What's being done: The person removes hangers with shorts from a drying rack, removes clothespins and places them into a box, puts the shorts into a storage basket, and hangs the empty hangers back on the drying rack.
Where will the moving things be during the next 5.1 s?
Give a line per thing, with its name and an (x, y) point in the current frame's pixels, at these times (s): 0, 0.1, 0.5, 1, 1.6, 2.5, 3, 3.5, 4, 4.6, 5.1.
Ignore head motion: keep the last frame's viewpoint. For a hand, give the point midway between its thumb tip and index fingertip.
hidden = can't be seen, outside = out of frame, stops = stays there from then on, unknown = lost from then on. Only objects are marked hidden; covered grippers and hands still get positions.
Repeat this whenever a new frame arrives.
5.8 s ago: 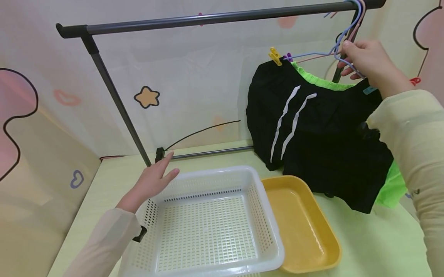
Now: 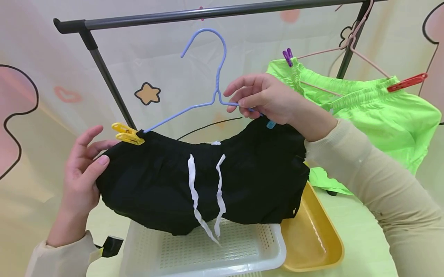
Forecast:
black shorts with white drawstring: (207, 183) (205, 187) (200, 198) (201, 202) (204, 212) (208, 224) stops
blue wire hanger: (217, 94) (215, 97) (210, 117) (206, 134) (204, 150) (203, 166) stops
teal clothespin: (271, 124) (268, 127) (260, 143) (255, 154) (252, 165) (252, 176) (251, 178) (252, 174) (252, 172) stops
yellow clothespin: (128, 135) (126, 138) (128, 157) (133, 172) (140, 187) (148, 205) stops
left hand: (115, 143) (115, 145) (131, 159) (149, 171) (159, 176) (184, 177) (191, 178) stops
right hand: (233, 103) (231, 106) (226, 124) (222, 139) (219, 152) (219, 166) (217, 168) (219, 161) (231, 152) (242, 154) (250, 159)

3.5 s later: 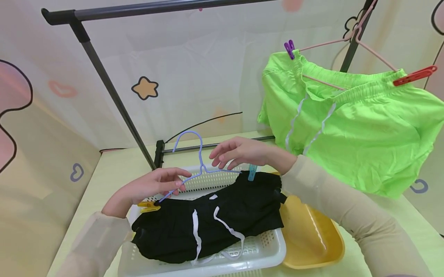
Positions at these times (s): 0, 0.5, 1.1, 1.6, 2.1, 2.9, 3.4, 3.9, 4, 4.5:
black shorts with white drawstring: (208, 222) (209, 222) (209, 221) (209, 220) (209, 221) (210, 220) (210, 219) (211, 216) stops
teal clothespin: (252, 172) (252, 169) (251, 168) (251, 167) (251, 167) (252, 166) (253, 163) (257, 159) (257, 158) (260, 155)
right hand: (218, 158) (230, 149) (243, 151) (250, 156) (254, 158) (255, 156) (257, 154) (261, 150) (261, 150) (264, 146)

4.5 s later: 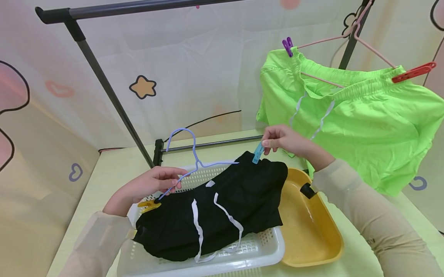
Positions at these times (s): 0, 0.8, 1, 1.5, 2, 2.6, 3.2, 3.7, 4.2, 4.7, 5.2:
black shorts with white drawstring: (211, 212) (209, 215) (209, 214) (208, 210) (208, 207) stops
blue wire hanger: (198, 162) (196, 162) (196, 161) (193, 156) (189, 153) (187, 151) stops
teal clothespin: (258, 153) (282, 146) (286, 150) (292, 162) (293, 175) (291, 188) (290, 197) (287, 200) stops
yellow clothespin: (149, 205) (148, 203) (147, 202) (145, 200) (143, 199) stops
left hand: (189, 175) (187, 175) (187, 174) (185, 171) (182, 169) stops
right hand: (263, 145) (285, 138) (286, 141) (288, 152) (286, 163) (283, 176) (280, 185) (279, 188) (281, 189) (281, 190) (281, 182)

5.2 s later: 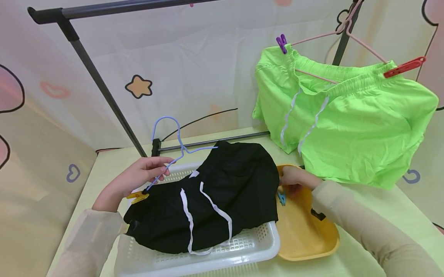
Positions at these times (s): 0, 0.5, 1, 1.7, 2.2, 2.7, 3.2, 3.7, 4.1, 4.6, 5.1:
blue wire hanger: (183, 148) (184, 149) (185, 149) (185, 150) (186, 151) (187, 154) (187, 157) (187, 159) (188, 159) (194, 154) (200, 146)
yellow clothespin: (138, 197) (139, 196) (140, 197) (140, 199) (141, 200) (144, 202) (145, 206) (145, 207) (146, 208) (150, 198) (153, 190)
left hand: (177, 165) (176, 159) (171, 157) (171, 159) (171, 160) (172, 162) (171, 164) (171, 166) (171, 167) (161, 170) (159, 176)
right hand: (278, 179) (278, 165) (262, 154) (229, 163) (210, 171) (196, 178) (190, 173) (196, 164) (197, 164) (202, 160) (207, 153)

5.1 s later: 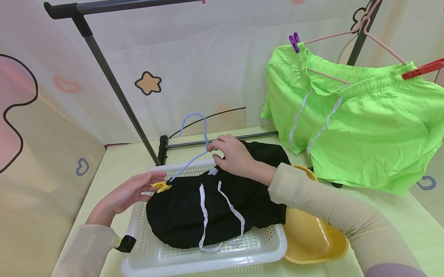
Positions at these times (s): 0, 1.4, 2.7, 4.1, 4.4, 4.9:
blue wire hanger: (208, 145) (213, 137) stops
yellow clothespin: (162, 187) (165, 176) (166, 174) (170, 173) stops
left hand: (168, 173) (167, 185) stops
right hand: (215, 152) (203, 153) (171, 171) (172, 166) (173, 164) (173, 161)

